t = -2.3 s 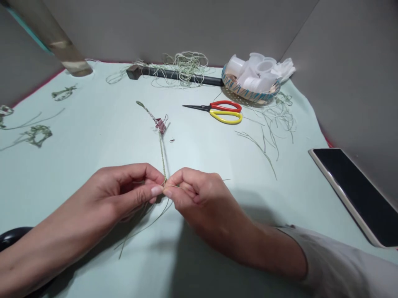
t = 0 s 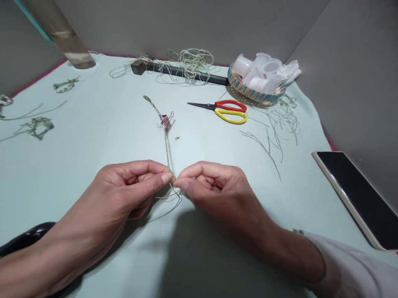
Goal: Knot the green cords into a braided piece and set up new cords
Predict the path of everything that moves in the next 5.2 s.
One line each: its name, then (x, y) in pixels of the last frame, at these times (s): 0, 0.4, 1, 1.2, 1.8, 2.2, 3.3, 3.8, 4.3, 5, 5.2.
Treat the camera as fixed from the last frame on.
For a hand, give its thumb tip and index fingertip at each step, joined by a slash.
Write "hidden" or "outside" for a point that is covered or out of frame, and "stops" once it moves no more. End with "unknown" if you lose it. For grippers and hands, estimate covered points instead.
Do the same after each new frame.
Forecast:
left hand: (177, 181)/(170, 184) (181, 173)/(170, 196) (181, 174)/(170, 192) (176, 172)/(169, 188) (180, 177)/(172, 183) (178, 176)/(170, 183) unknown

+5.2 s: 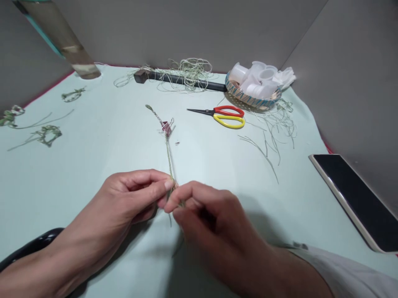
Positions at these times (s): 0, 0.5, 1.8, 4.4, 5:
left hand: (180, 184)/(169, 204) (181, 183)/(175, 197) (175, 179)/(167, 195) stops
right hand: (176, 212)/(178, 221) (179, 233)/(169, 232) (168, 191)/(184, 201) unknown

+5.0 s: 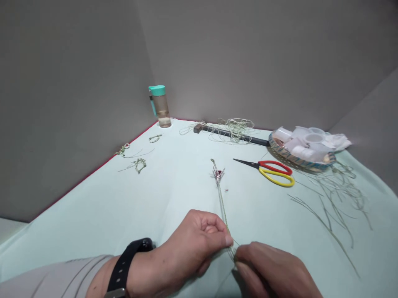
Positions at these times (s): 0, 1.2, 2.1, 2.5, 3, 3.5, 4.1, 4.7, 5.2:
green braided cord: (225, 222) (231, 219) (228, 219) (228, 218) (228, 219) (228, 219) (228, 221) (226, 225) (230, 228)
left hand: (239, 240)/(226, 244) (239, 235)/(229, 244) (238, 233)/(232, 248) (243, 234)/(225, 244) (241, 231)/(219, 248) (238, 229)/(218, 250) (227, 231)/(217, 246) (204, 269)/(234, 255) unknown
right hand: (244, 251)/(247, 280) (245, 251)/(242, 263) outside/(221, 275) (245, 272)/(225, 252) (246, 240)/(232, 221) (227, 241)/(236, 247) (234, 244)/(238, 249) (234, 250)/(236, 254) (233, 247)/(240, 256)

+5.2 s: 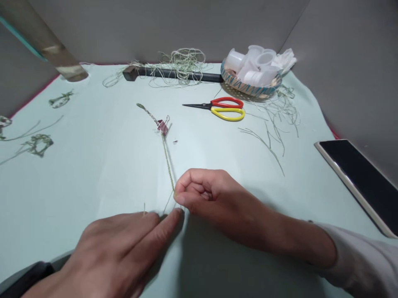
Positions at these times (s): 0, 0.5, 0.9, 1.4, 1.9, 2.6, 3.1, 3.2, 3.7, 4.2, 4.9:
right hand: (176, 199)/(182, 205) (176, 202)/(182, 208) (179, 203)/(183, 210) (191, 207)/(199, 222) (181, 201)/(175, 190) (183, 199)/(180, 207) (188, 221)/(171, 226) (185, 233)/(163, 218) (188, 217)/(188, 234) (204, 176)/(192, 180) (182, 195)/(183, 206)

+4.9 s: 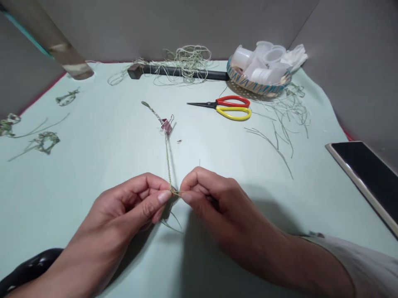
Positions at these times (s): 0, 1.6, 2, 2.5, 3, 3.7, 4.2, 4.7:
green braided cord: (170, 178) (176, 184) stops
left hand: (176, 185)/(167, 206) (151, 192)/(155, 188) (188, 214)/(178, 216) (190, 190)/(174, 212) (187, 186)/(177, 208) (186, 191)/(177, 204) (185, 188)/(174, 206) (182, 193)/(177, 203)
right hand: (185, 197)/(187, 207) (184, 203)/(186, 212) (180, 203)/(183, 216) (180, 202)/(180, 212) (189, 199)/(195, 216) (182, 199)/(189, 211) (177, 194)/(185, 205) (181, 217)/(196, 239)

